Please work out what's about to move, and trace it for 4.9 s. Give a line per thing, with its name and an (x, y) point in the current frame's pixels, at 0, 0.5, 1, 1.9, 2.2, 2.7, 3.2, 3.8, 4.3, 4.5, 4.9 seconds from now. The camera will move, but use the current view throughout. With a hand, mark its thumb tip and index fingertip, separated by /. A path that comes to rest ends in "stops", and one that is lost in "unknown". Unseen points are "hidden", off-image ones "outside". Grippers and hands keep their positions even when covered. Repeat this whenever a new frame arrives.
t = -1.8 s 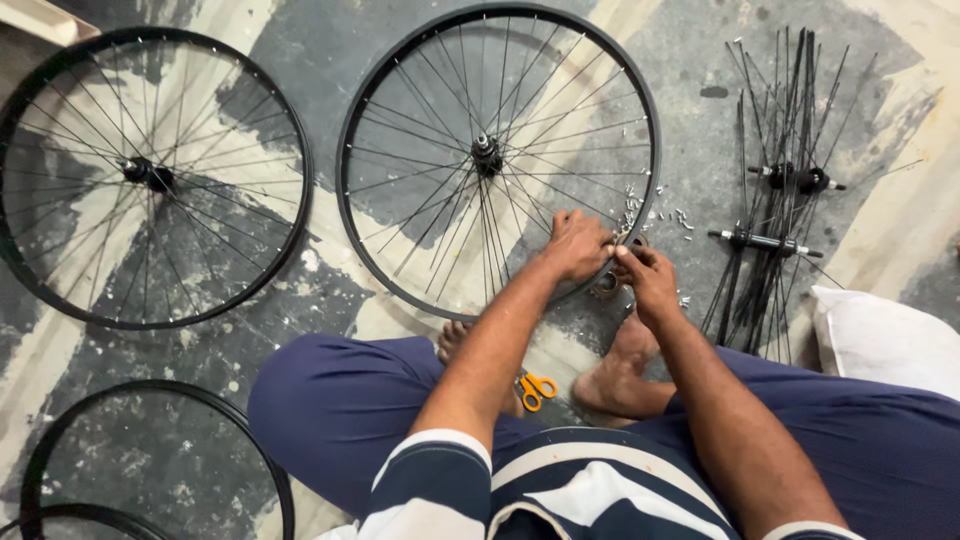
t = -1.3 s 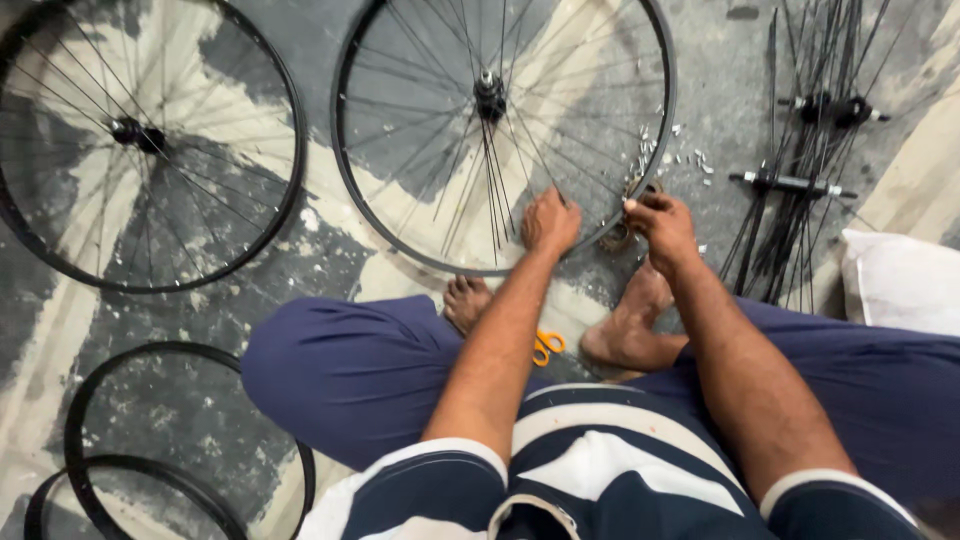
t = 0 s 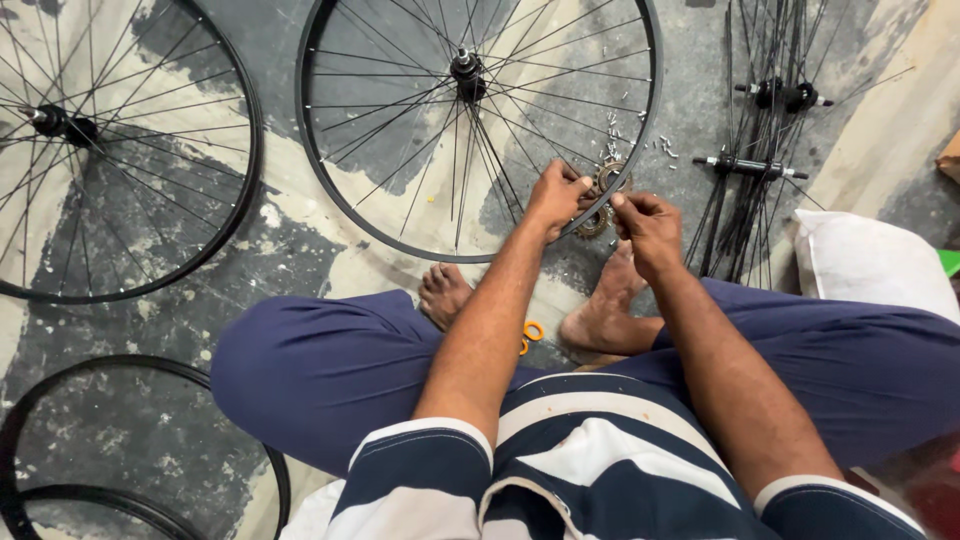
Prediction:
partly laced black bicycle wheel: (470, 81) (469, 84) (470, 84) (473, 86) (470, 84) (471, 83) (463, 92) (468, 105) (463, 99) stops
left hand: (588, 179)/(581, 178) (588, 180)/(579, 180) (590, 182)/(580, 181) (589, 185)/(580, 186) (587, 183)/(579, 183) (587, 184)/(577, 182) (589, 187)/(576, 173) (602, 200)/(601, 192) (595, 197)/(597, 174) (591, 193)/(597, 170) (598, 196)/(598, 156)
right hand: (616, 200)/(615, 206) (611, 208)/(611, 201) (599, 213)/(604, 207) (600, 212)/(600, 203) (599, 212)/(599, 202) (599, 210)/(599, 201) (595, 217)/(594, 219) (620, 205)/(613, 189) (621, 201)/(601, 188) stops

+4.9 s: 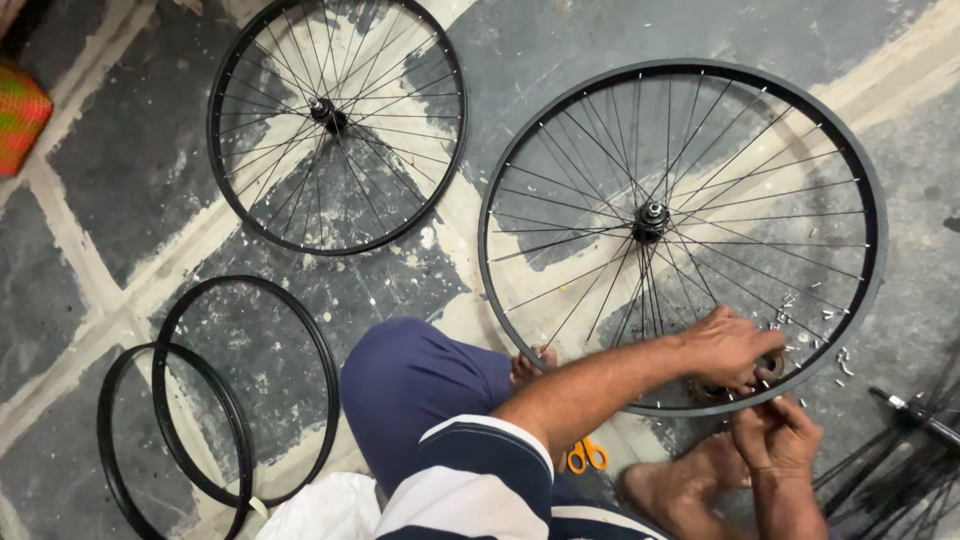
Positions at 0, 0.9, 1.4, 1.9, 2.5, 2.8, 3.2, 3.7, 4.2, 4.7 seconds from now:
partly laced black bicycle wheel: (650, 225) (646, 264) (657, 262) (650, 271) (649, 274) (642, 275) (633, 283) (630, 267) (618, 268) (622, 254)
left hand: (755, 387)/(775, 349) (559, 150)/(547, 143) (554, 135)/(553, 128) (590, 132)/(602, 119) (585, 129)/(606, 113) (593, 130)/(612, 112) (626, 127)/(641, 119) (666, 115)/(685, 101) (691, 112)/(700, 111) (719, 100)/(727, 101)
right hand: (781, 397)/(765, 371) (786, 443)/(762, 417) (788, 445)/(775, 421) (783, 449)/(766, 425) (777, 450)/(757, 424) (766, 451)/(747, 427) (761, 454)/(741, 434) (750, 440)/(733, 418) (732, 438)/(719, 418) (733, 416)/(724, 398)

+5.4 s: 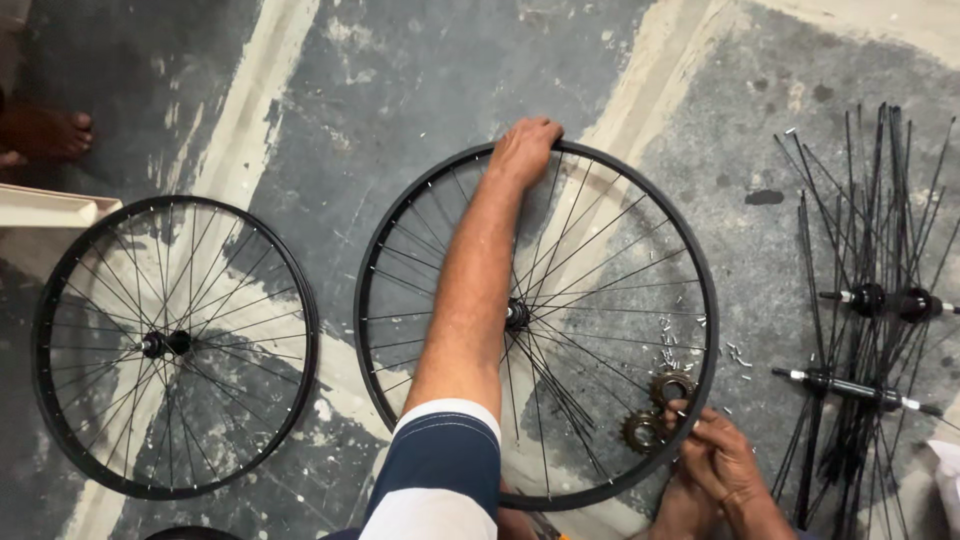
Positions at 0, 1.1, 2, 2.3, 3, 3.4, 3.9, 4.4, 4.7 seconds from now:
partly laced black bicycle wheel: (516, 316) (500, 262) (508, 256) (509, 255) (493, 258) stops
left hand: (547, 139)/(558, 137) (670, 328)/(670, 320) (651, 351)/(680, 345) (656, 354)/(679, 349) (662, 354)/(666, 343) (670, 343)/(664, 327) stops
right hand: (695, 424)/(678, 406) (691, 352)/(671, 331) (685, 352)/(692, 335) (686, 350)/(691, 335) (681, 352)/(689, 338) stops

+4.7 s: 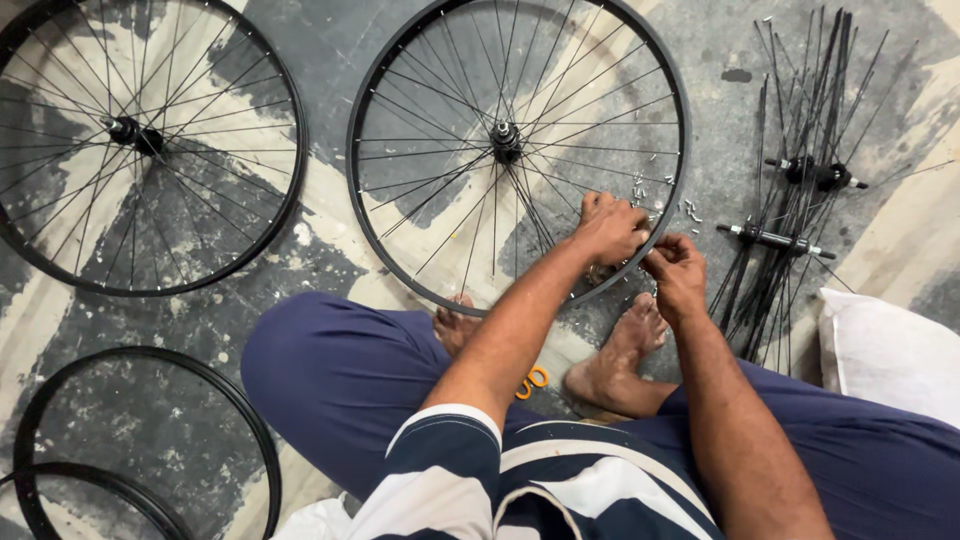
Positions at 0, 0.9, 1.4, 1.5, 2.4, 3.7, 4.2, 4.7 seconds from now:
partly laced black bicycle wheel: (507, 145) (512, 148) (521, 160) (519, 160) (512, 150) (508, 143) stops
left hand: (646, 232)/(641, 227) (651, 236)/(648, 232) (675, 208)/(676, 188) (677, 200)/(673, 189) (596, 167)/(592, 161) (572, 204)/(577, 207) (605, 238)/(565, 218) (597, 230)/(577, 225)
right hand: (647, 248)/(654, 239) (663, 247)/(664, 233) (666, 245)/(660, 246) (666, 245)/(660, 245) (658, 239)/(657, 241) (619, 252)/(642, 250) (616, 252)/(639, 256) (616, 253)/(638, 257)

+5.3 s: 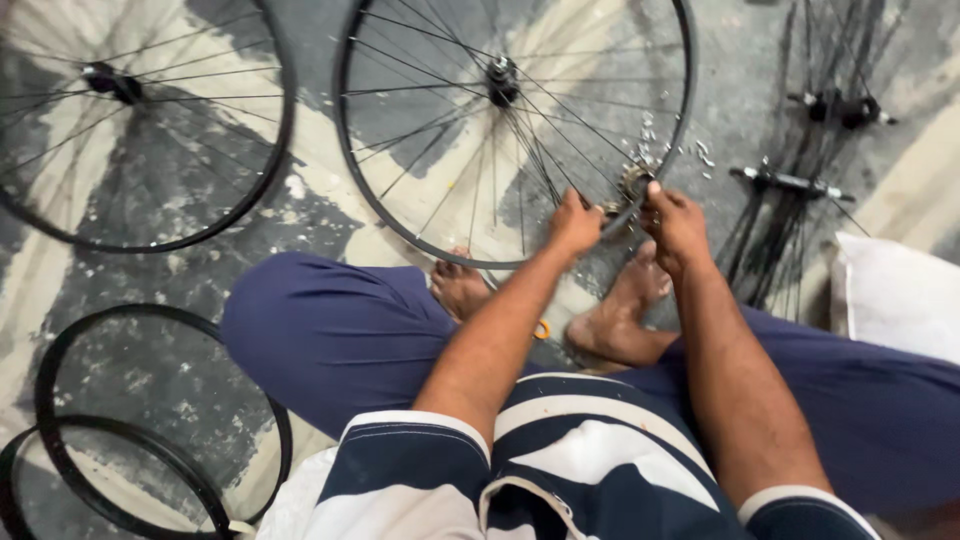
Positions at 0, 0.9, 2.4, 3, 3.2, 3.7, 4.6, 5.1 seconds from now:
left hand: (600, 205)/(581, 199) (623, 185)/(610, 180) (622, 186)/(609, 183) (628, 191)/(622, 175) (618, 209)/(623, 198) (622, 211)/(631, 199) (626, 208)/(626, 200) (610, 208)/(601, 194)
right hand: (652, 190)/(648, 200) (647, 209)/(650, 205) (633, 211)/(635, 204) (637, 207)/(653, 200) (634, 213)/(639, 207) (632, 220)/(635, 212) (640, 219)/(638, 209) (637, 206)/(640, 203)

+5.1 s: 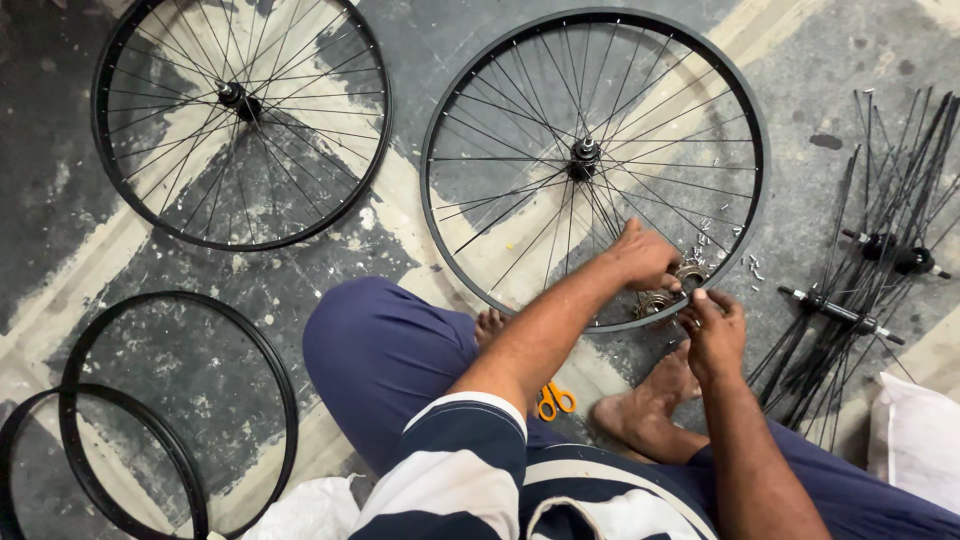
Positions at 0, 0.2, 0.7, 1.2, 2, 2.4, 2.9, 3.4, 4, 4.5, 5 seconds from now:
left hand: (677, 289)/(669, 274) (685, 295)/(682, 286) (688, 247)/(685, 241) (553, 176)/(562, 170) (561, 171)/(590, 144) (613, 212)/(611, 195) (695, 276)/(696, 269) (697, 277)/(692, 270) (645, 277)/(629, 269) (656, 281)/(650, 282) (661, 278)/(655, 278)
right hand: (701, 293)/(703, 290) (701, 290)/(697, 292) (707, 286)/(707, 287) (707, 286)/(708, 286) (705, 286)/(706, 289) (704, 281)/(705, 281) (720, 271)/(708, 276) (715, 273)/(705, 280) (719, 285)/(713, 278) (722, 299)/(721, 296) (672, 310)/(674, 303)

